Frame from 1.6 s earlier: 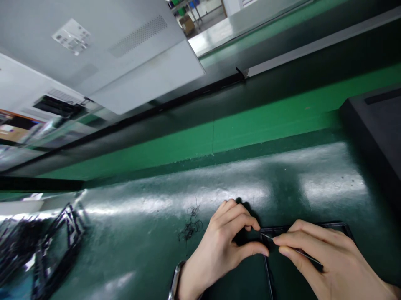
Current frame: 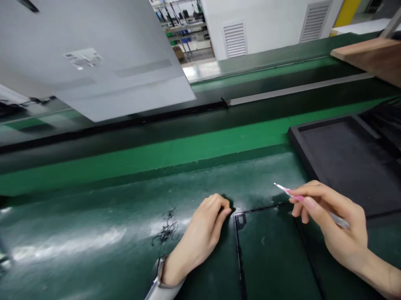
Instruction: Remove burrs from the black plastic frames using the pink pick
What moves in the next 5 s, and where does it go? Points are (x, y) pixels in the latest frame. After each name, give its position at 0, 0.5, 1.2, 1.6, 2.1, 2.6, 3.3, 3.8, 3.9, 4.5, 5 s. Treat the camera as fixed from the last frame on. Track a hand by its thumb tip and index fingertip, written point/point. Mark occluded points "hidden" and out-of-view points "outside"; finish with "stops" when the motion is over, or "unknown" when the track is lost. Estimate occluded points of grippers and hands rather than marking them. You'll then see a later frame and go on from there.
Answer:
pink pick: (310, 205) (330, 200) (340, 191) (324, 196) (299, 210) (285, 220) (268, 221) (266, 220) (267, 220) (315, 183) (308, 198)
black plastic frame: (276, 262) (280, 261) (277, 285) (281, 274) (287, 253) (288, 248) (288, 240) (288, 240) (289, 240) (289, 244) (287, 244)
left hand: (229, 207)/(229, 217) (232, 211)/(235, 222) (223, 260)/(222, 234) (248, 244)/(253, 234) (242, 209)/(251, 190) (254, 233)/(253, 204) (257, 237)/(251, 218) (256, 238)/(251, 218) (256, 238)/(251, 218) (245, 227)/(248, 218) (238, 211)/(241, 215)
right hand: (303, 199)/(291, 197) (326, 190)/(317, 197) (333, 187)/(321, 175) (317, 193)/(312, 178) (292, 214)/(284, 209) (281, 225)/(274, 219) (275, 221)/(264, 223) (280, 215)/(265, 226) (279, 215)/(266, 227) (315, 187)/(303, 171) (297, 196)/(291, 202)

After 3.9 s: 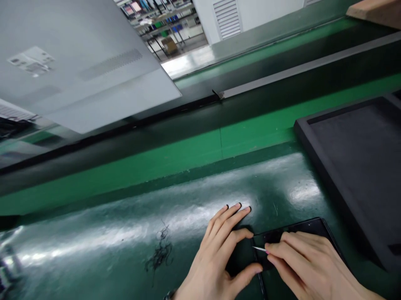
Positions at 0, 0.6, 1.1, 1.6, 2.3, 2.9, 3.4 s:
pink pick: (271, 252) (337, 206) (326, 224) (332, 246) (319, 228) (318, 226) (340, 231)
black plastic frame: (301, 271) (301, 277) (298, 290) (282, 292) (288, 293) (285, 289) (257, 261)
left hand: (259, 265)/(252, 239) (245, 251)/(249, 241) (234, 238)/(239, 240) (222, 249)/(226, 248) (228, 236)/(227, 236) (221, 234)/(219, 228) (169, 228)/(176, 219)
right hand: (286, 249)/(270, 258) (337, 210)/(318, 187) (310, 224)/(302, 227) (310, 245)/(305, 266) (302, 233)/(295, 246) (301, 234)/(284, 231) (328, 239)/(291, 223)

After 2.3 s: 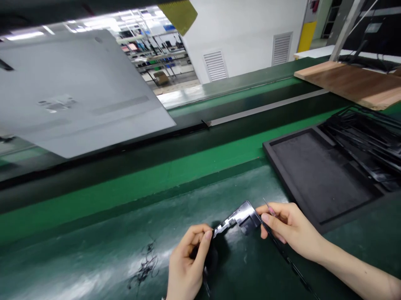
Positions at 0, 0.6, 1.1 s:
pink pick: (272, 212) (271, 210) (280, 208)
black plastic frame: (254, 262) (252, 262) (232, 243)
left hand: (211, 230)/(210, 236) (205, 229)/(203, 232) (162, 227)/(165, 227)
right hand: (259, 214)/(260, 230) (257, 213)/(252, 220) (268, 209)/(255, 212)

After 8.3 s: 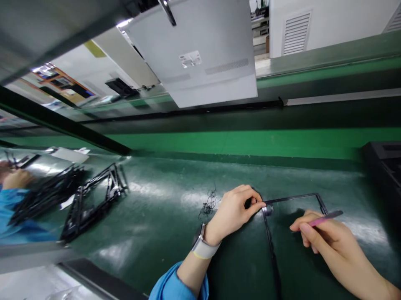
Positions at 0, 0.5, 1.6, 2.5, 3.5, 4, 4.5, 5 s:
pink pick: (318, 221) (312, 226) (305, 249) (297, 256) stops
left hand: (263, 205)/(261, 205) (263, 202)/(262, 202) (271, 202)/(270, 193) stops
right hand: (301, 228)/(302, 246) (292, 234)/(291, 238) (285, 251)/(281, 264) (280, 253)/(284, 266) (282, 255)/(285, 266) stops

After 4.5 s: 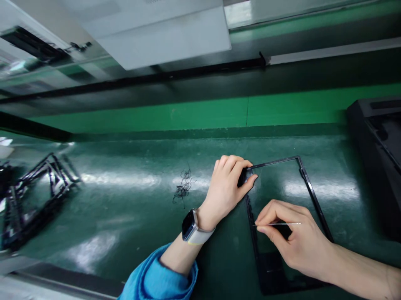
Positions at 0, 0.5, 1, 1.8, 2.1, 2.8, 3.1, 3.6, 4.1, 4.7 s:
pink pick: (278, 223) (277, 224) (278, 223) (277, 223) (283, 219) (278, 223) (283, 229) (280, 231) stops
right hand: (263, 222)/(268, 235) (265, 224)/(267, 236) (263, 223)/(266, 234) (263, 221)/(265, 234) (265, 220)/(264, 229) (258, 232)/(258, 238) (266, 231)/(266, 241) (262, 231)/(263, 244) stops

